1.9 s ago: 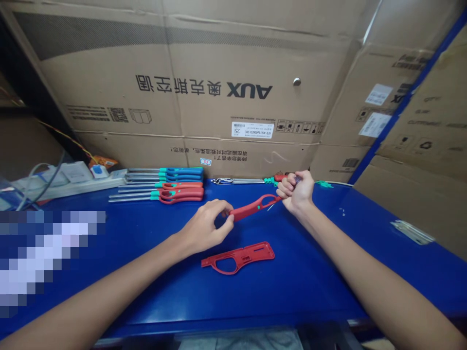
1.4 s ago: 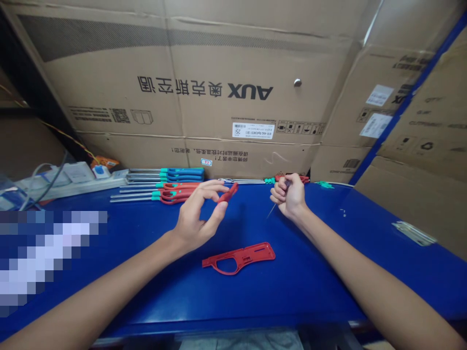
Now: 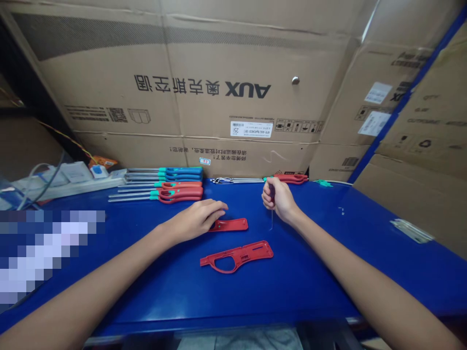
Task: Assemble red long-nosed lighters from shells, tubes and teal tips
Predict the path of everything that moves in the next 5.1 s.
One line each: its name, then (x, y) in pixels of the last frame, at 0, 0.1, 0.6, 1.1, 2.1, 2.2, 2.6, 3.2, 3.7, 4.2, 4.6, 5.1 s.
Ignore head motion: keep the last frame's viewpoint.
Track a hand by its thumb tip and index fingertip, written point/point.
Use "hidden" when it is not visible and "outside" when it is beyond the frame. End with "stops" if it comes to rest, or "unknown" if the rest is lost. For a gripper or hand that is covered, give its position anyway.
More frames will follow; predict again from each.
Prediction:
red lighter shell half: (225, 226) (225, 225) (235, 229) (246, 231) (244, 224) (244, 225) (247, 227) stops
red lighter shell half: (242, 256) (242, 256) (245, 255) (245, 246) (242, 238) stops
small screwdriver: (272, 202) (272, 202) (272, 203) (271, 206) (266, 203) (265, 203) (249, 215) (243, 219) (243, 219) (243, 209) stops
left hand: (222, 213)/(228, 211) (220, 218)/(219, 219) (227, 250)/(222, 237) (228, 243)/(238, 239) (231, 230)/(233, 232) (232, 231)/(231, 235) (236, 232)/(237, 236) stops
right hand: (266, 178)/(270, 191) (265, 179)/(270, 191) (265, 179)/(269, 192) (262, 180)/(267, 193) (262, 172)/(262, 187) (262, 171)/(262, 186) (247, 178)/(256, 194) (240, 180)/(250, 195) (239, 181)/(249, 195) (240, 178)/(244, 188) stops

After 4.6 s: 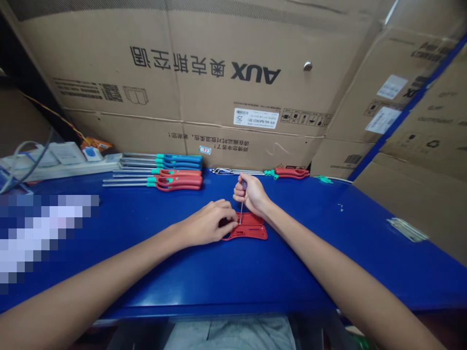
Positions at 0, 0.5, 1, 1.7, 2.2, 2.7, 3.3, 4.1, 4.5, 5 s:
small screwdriver: (242, 200) (243, 200) (240, 201) (240, 202) (239, 203) (241, 202) (242, 202) (240, 205) (246, 197) (262, 242)
right hand: (238, 171)/(242, 179) (241, 170)/(244, 178) (231, 179)/(236, 185) (235, 190)/(239, 185) (234, 192)/(236, 187) (234, 188)/(241, 184) (239, 189)/(243, 185) (234, 192)/(237, 186) (240, 186)/(248, 177) (270, 252)/(261, 254)

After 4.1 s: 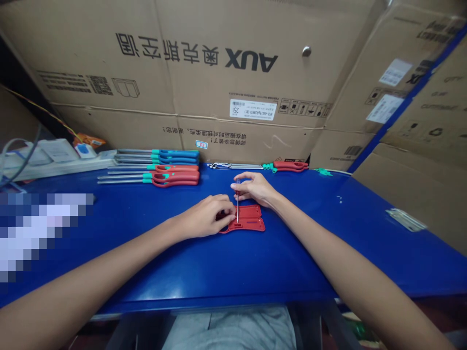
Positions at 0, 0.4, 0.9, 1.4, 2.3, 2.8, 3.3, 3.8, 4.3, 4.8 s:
small screwdriver: (238, 199) (243, 191) (260, 236) (257, 245) (257, 242) hidden hidden hidden (268, 180) (270, 170)
left hand: (235, 216)/(232, 221) (234, 217)/(233, 221) (237, 223)/(236, 227) (238, 223)/(237, 229) (238, 224)/(236, 230) (238, 222)/(239, 228) stops
right hand: (231, 186)/(234, 180) (236, 180)/(244, 170) (268, 245)/(259, 247) (263, 251)/(258, 260) (266, 251)/(255, 258) (292, 166)/(287, 164) (283, 170)/(276, 170) (280, 172)/(275, 170) (274, 171)/(271, 170) (271, 170)/(266, 170)

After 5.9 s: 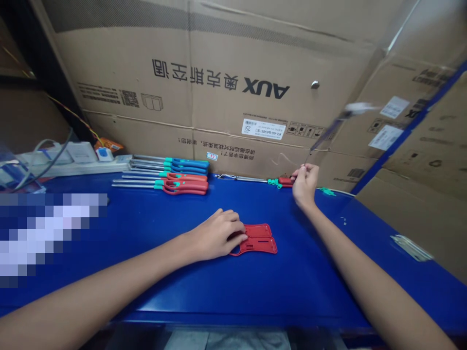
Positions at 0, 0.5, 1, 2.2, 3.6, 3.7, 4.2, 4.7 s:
small screwdriver: (306, 161) (318, 166) (334, 172) (325, 195) (328, 200) (328, 200) (333, 200) hidden
metal tube with wires: (332, 127) (359, 129) (414, 131) (302, 158) (352, 153) (320, 156) (328, 157) (367, 159)

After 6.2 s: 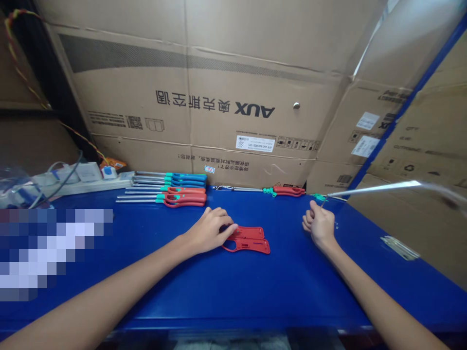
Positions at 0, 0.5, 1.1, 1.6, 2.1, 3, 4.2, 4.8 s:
small screwdriver: hidden (317, 207) (298, 211) (278, 220) (259, 206) (258, 210) stops
metal tube with wires: (390, 186) (383, 182) (269, 206) (240, 222) (229, 210) (225, 206) (230, 206) (228, 213)
teal plastic piece: hidden hidden hidden hidden hidden (321, 197) (242, 222) (237, 231)
left hand: (236, 226)/(233, 231) (236, 226)/(233, 232) (239, 232)/(239, 220) (239, 226)/(243, 222) (231, 214)/(233, 211) (227, 211)/(238, 197) (233, 221)/(237, 218) (232, 225)/(235, 226)
right hand: (308, 197)/(317, 219) (305, 199)/(312, 221) (289, 209)/(300, 226) (275, 219)/(287, 234) (265, 208)/(260, 209) (323, 202)/(319, 198) (246, 223)/(248, 220) (245, 231)/(243, 236)

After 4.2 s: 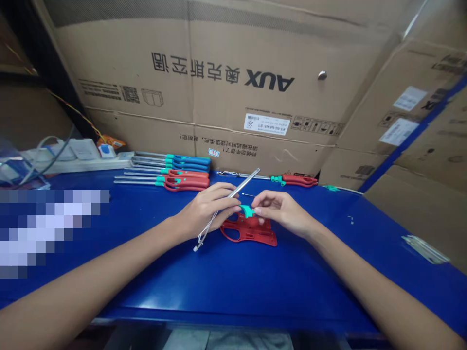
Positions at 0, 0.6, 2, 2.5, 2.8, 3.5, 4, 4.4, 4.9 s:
metal tube with wires: (235, 193) (232, 200) (234, 209) (234, 210) (235, 210) (235, 210) (235, 211) (234, 212) (235, 208)
teal plastic piece: (247, 211) (241, 221) (240, 226) (240, 227) (239, 228) stops
left hand: (237, 210)/(243, 206) (236, 214)/(239, 214) (238, 245)/(236, 225) (238, 246)/(235, 227) (239, 246)/(235, 227) (239, 246)/(237, 227) (239, 247)/(237, 228) (238, 247)/(237, 228) (238, 244)/(242, 220)
right hand: (252, 212)/(254, 209) (250, 221)/(247, 225) (250, 228)/(246, 231) (249, 230)/(245, 233) (248, 231)/(244, 234) (247, 232)/(242, 235) (249, 232)/(243, 236) (255, 232)/(245, 237) (254, 222)/(243, 218)

